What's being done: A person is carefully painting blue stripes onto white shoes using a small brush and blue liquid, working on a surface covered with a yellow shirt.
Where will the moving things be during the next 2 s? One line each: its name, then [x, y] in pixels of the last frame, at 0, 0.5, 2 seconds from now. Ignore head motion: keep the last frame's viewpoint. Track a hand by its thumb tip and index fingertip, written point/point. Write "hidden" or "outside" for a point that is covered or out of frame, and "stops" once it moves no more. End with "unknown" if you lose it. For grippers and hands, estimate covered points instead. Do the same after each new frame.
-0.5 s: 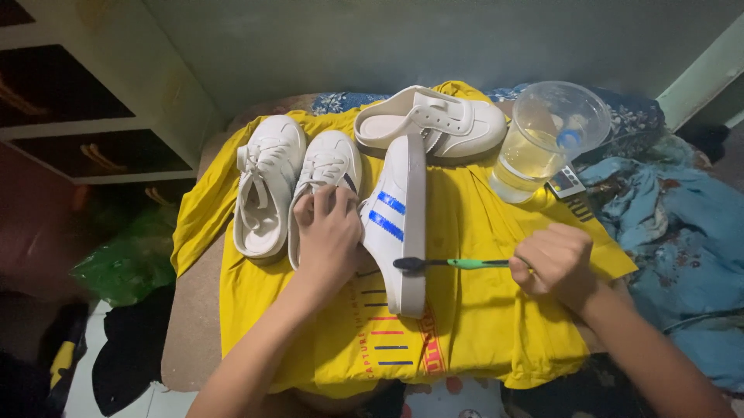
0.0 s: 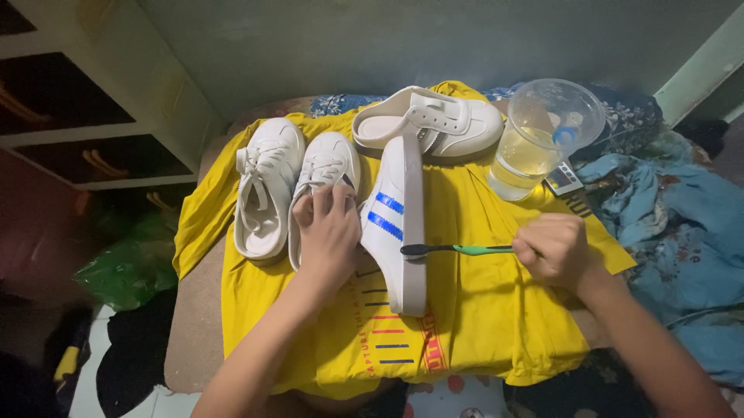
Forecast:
left hand: [339, 234]/[349, 209] [345, 226]/[348, 211] [354, 234]/[356, 218]
right hand: [511, 239]/[540, 258] [506, 249]/[533, 262] [514, 256]/[530, 260]

